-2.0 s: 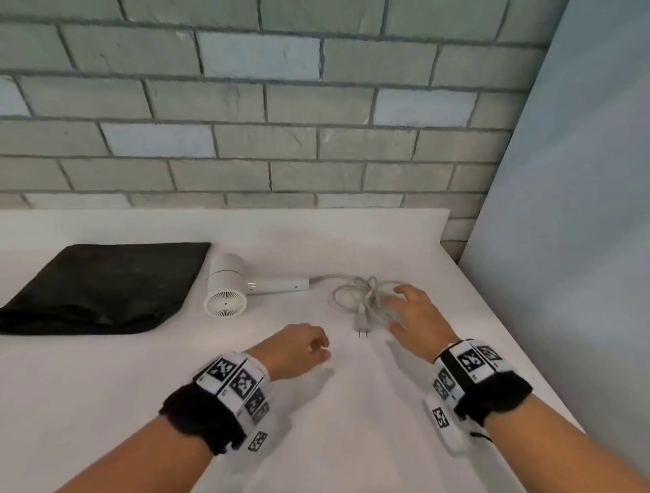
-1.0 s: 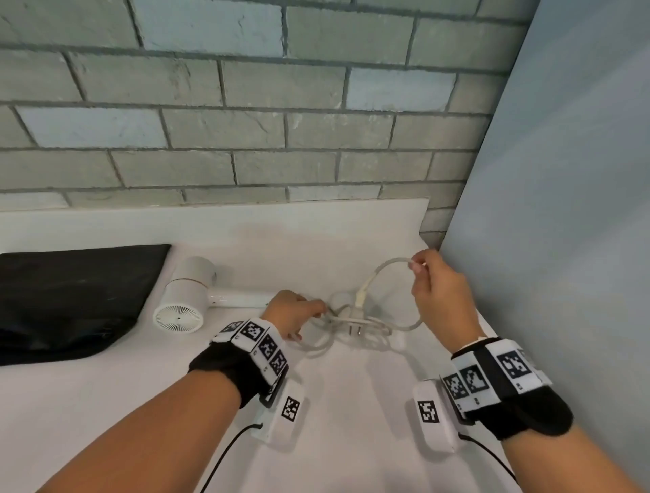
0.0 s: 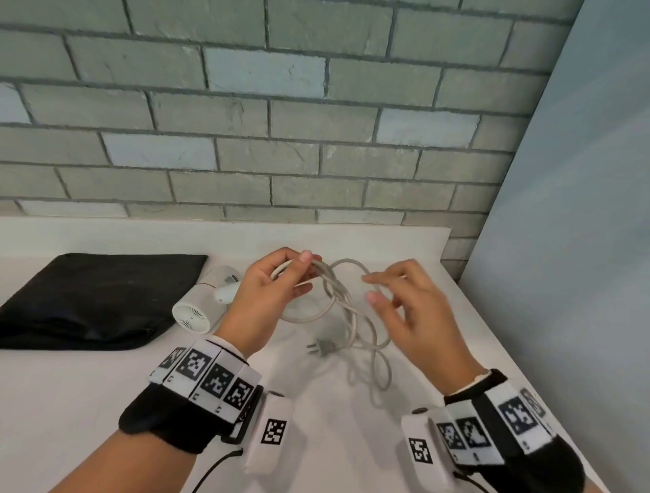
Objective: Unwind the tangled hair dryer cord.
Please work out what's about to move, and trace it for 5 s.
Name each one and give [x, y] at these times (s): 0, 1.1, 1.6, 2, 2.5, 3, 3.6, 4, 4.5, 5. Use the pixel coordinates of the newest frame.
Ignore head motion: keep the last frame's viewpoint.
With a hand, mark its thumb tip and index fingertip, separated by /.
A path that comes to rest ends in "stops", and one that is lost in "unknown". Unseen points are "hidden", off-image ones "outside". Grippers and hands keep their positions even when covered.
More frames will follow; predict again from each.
grey-white hair dryer cord with plug: [345, 305] [343, 291] [376, 262] [374, 300] [346, 307] [339, 310] [323, 295] [327, 313] [328, 311] [319, 290]
left hand: [307, 253]/[314, 268] [283, 243]/[283, 256] [389, 315]/[374, 312] [365, 292]/[363, 309] [330, 258]/[330, 286] [327, 291]/[326, 283] [309, 322]/[319, 304] [310, 284]/[320, 265] [302, 270]/[310, 261] [299, 272]/[306, 257]
right hand: [369, 289]/[363, 272] [463, 211]/[458, 224] [386, 139]/[379, 118] [431, 158]/[430, 143] [364, 298]/[347, 293] [365, 319]/[368, 320] [506, 223]/[500, 217] [434, 296]/[380, 290] [353, 289]/[350, 298] [389, 269]/[378, 268]

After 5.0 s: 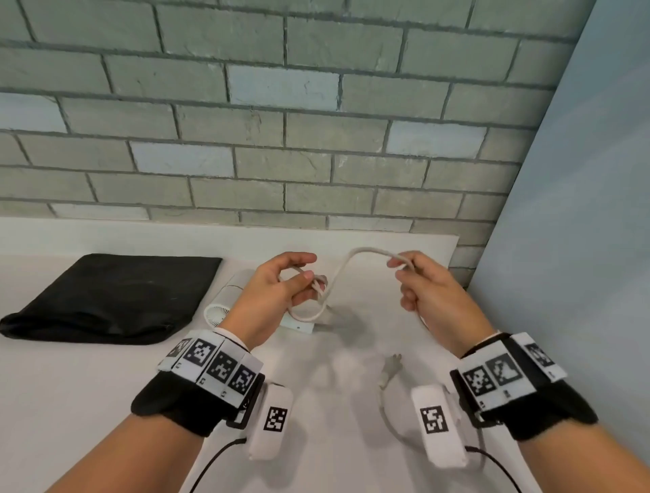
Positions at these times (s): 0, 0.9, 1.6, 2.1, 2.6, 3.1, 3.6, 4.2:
grey-white hair dryer cord with plug: [330, 290] [343, 312] [340, 287] [337, 288] [350, 295] [353, 297] [336, 292] [314, 288]
left hand: [312, 272]/[318, 258] [345, 287]/[334, 227] [308, 273]/[310, 232] [274, 258]/[281, 260] [309, 281]/[304, 247] [364, 281]/[372, 282] [310, 255]/[310, 279] [282, 249]/[283, 270]
right hand: [397, 271]/[386, 270] [341, 298]/[333, 301] [374, 269]/[371, 255] [389, 287]/[390, 279] [371, 273]/[367, 283] [371, 275]/[369, 266] [413, 280]/[399, 266] [420, 275]/[422, 264]

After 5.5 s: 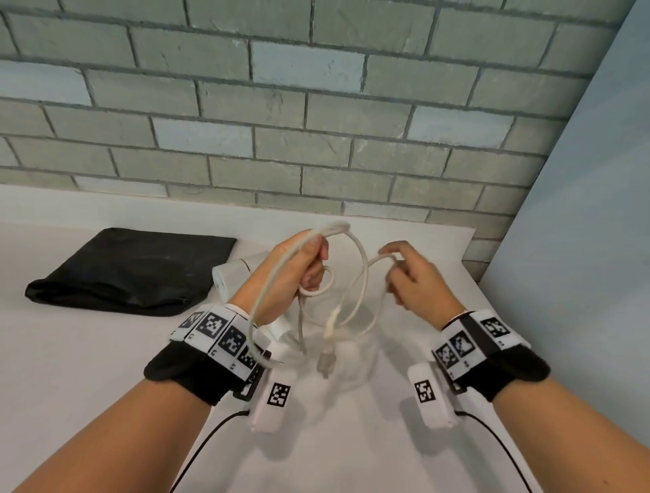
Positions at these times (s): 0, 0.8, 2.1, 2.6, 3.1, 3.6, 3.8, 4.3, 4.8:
grey-white hair dryer cord with plug: [335, 285] [326, 270] [332, 262] [361, 320] [343, 298] [326, 320] [335, 309] [334, 301] [334, 287]
left hand: [317, 232]/[323, 258] [326, 252]/[340, 263] [250, 220]/[259, 221] [362, 265]/[372, 263] [260, 126]/[279, 134] [283, 160]/[291, 143] [323, 232]/[331, 231] [285, 177]/[291, 201] [247, 181]/[242, 214]
right hand: [394, 267]/[381, 260] [418, 281]/[407, 267] [387, 291]/[399, 277] [374, 267]/[375, 275] [367, 304]/[384, 299] [359, 318]/[380, 310] [363, 300]/[384, 295] [378, 280]/[393, 291] [430, 223]/[423, 234]

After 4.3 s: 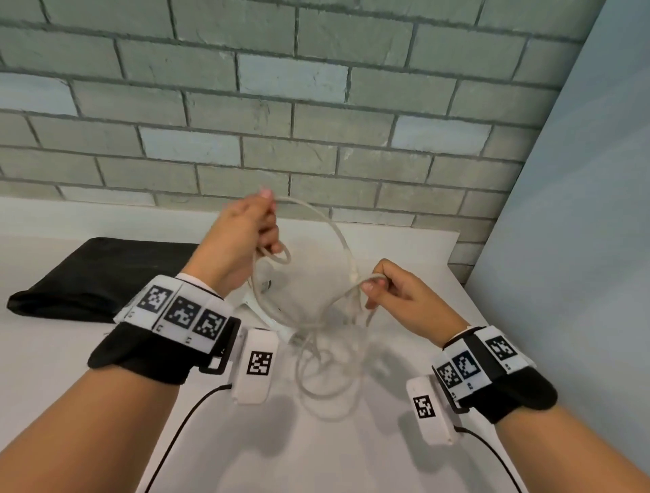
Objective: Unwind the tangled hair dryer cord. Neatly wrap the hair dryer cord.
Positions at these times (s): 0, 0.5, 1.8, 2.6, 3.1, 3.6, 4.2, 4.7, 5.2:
white hair dryer: [256, 297] [256, 297] [256, 297] [256, 297] [256, 297] [256, 297] [276, 339] [276, 346] [270, 384]
grey-white hair dryer cord with plug: [320, 305] [319, 291] [324, 308] [352, 331] [334, 293] [319, 280] [336, 316] [328, 335] [350, 270]
left hand: [271, 185]/[276, 208] [233, 190]/[228, 222] [359, 294]/[360, 282] [301, 226]/[320, 247] [351, 183]/[366, 207] [313, 189]/[329, 197] [333, 284]/[328, 292] [288, 239]/[307, 240] [279, 229]/[302, 224]
right hand: [363, 284]/[377, 294] [411, 228]/[405, 239] [345, 296]/[326, 230] [470, 288]/[457, 278] [315, 349]/[314, 314] [333, 282]/[333, 300] [331, 246]/[316, 241] [361, 389]/[359, 367] [394, 290]/[406, 268]

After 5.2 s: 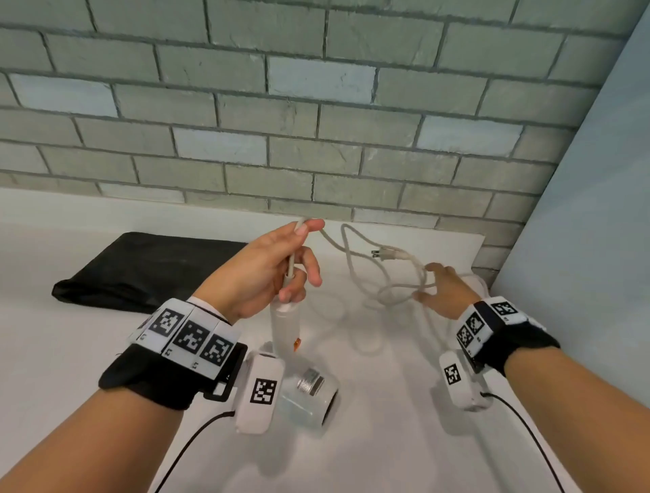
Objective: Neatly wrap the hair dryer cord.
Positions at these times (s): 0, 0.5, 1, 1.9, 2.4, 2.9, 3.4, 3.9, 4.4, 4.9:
white hair dryer: [300, 376] [303, 373] [302, 372] [315, 364] [307, 363] [304, 348] [301, 357] [299, 366] [263, 369] [277, 352]
grey-white hair dryer cord with plug: [374, 269] [335, 276] [363, 268] [327, 261] [327, 271] [322, 259] [327, 240] [304, 247] [288, 237] [327, 235]
left hand: [308, 227]/[329, 223] [311, 231]/[340, 220] [301, 229]/[326, 209] [321, 221]/[356, 211] [299, 196]/[307, 162] [323, 204]/[339, 177] [347, 217]/[387, 228] [313, 195]/[325, 159] [307, 189]/[293, 145] [331, 205]/[371, 185]
right hand: [417, 292]/[430, 270] [329, 263]/[318, 236] [395, 312]/[389, 319] [325, 244]/[306, 235] [336, 302]/[337, 311] [358, 279]/[362, 289] [338, 190]/[364, 208] [327, 283]/[320, 277] [326, 320]/[301, 304] [352, 162]/[363, 194]

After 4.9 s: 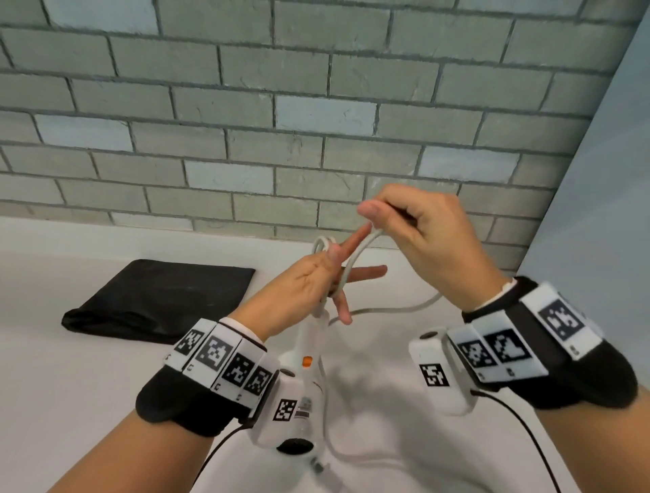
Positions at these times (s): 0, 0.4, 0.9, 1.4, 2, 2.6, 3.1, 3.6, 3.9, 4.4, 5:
white hair dryer: [301, 398] [334, 416] [289, 410] [302, 402] [288, 390] [314, 404] [329, 424] [285, 393] [294, 405] [311, 415] [320, 417]
grey-white hair dryer cord with plug: [337, 269] [339, 283] [307, 274] [307, 271] [285, 247] [328, 263] [320, 281] [284, 249] [327, 271] [343, 275] [348, 277]
left hand: [341, 242]/[378, 219] [366, 260]/[399, 273] [295, 217]/[330, 194] [299, 211]/[316, 182] [313, 223]/[311, 181] [328, 224]/[385, 242] [331, 237]/[366, 220] [312, 221]/[331, 205] [337, 228]/[358, 286] [339, 260]/[344, 271] [334, 247]/[347, 265]
right hand: [360, 202]/[371, 229] [331, 203]/[333, 218] [344, 286]/[342, 292] [340, 299]/[332, 293] [363, 315]/[348, 319] [339, 207]/[346, 212] [310, 307]/[304, 292] [335, 336]/[326, 338] [350, 256]/[338, 222] [354, 262]/[347, 258] [350, 251]/[339, 254]

